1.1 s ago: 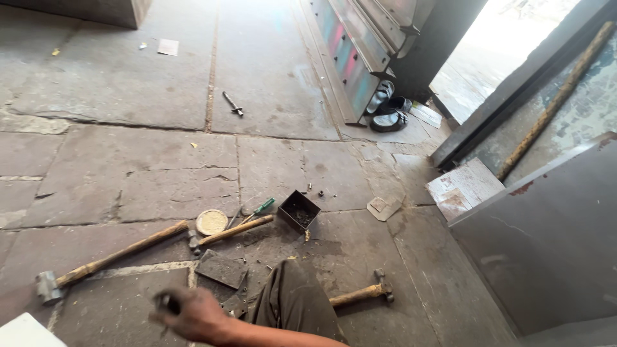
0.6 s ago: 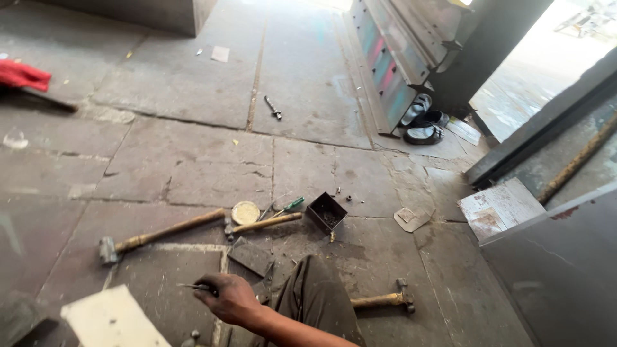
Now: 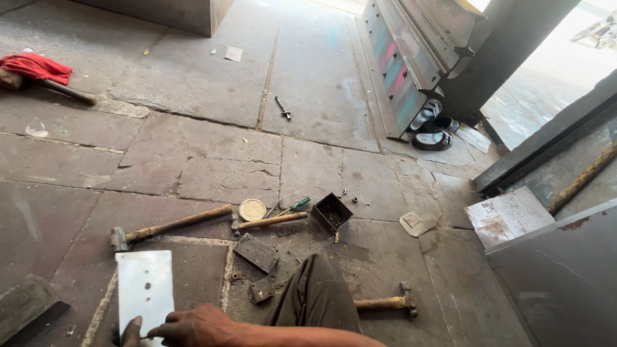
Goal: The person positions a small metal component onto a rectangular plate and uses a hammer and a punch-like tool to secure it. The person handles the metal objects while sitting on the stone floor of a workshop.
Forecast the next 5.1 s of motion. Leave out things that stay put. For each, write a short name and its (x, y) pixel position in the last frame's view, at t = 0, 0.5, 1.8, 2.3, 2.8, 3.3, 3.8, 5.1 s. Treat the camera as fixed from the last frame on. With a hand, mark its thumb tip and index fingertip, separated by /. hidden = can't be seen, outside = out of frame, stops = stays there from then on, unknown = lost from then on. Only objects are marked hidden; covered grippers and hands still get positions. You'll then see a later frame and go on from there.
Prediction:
rectangular metal plate with holes: (146, 294) (165, 289) (82, 312) (123, 324) (121, 323) (124, 329) (126, 328) (101, 303)
long thin metal file: (157, 334) (176, 315) outside (141, 325) outside (128, 339) (177, 308) (215, 325)
short metal punch: hidden hidden (200, 312) (200, 312) (200, 312) (200, 312) hidden (212, 279)
left hand: (142, 299)/(130, 294) (150, 313)/(142, 307) (57, 340)/outside (108, 343)/(106, 343) outside outside outside (94, 319)/(96, 327)
right hand: (164, 342)/(151, 334) (170, 330)/(168, 331) outside (143, 318)/(136, 331) outside/(124, 344) outside/(131, 336) (172, 306)/(173, 311) (220, 266)/(208, 267)

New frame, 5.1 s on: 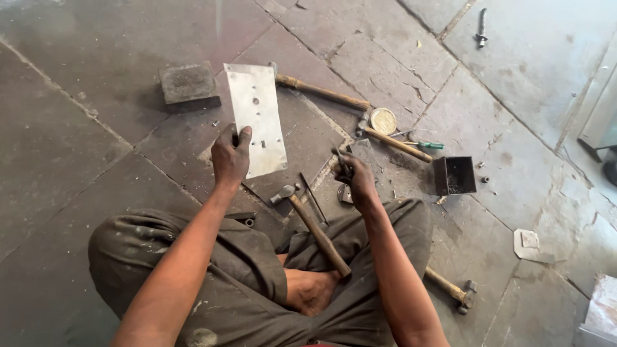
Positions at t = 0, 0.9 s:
rectangular metal plate with holes: (256, 120) (285, 126)
short metal punch: (342, 163) (269, 167)
left hand: (248, 128)/(245, 135) (263, 139)/(261, 144)
right hand: (346, 156)/(334, 150) (275, 163)/(270, 163)

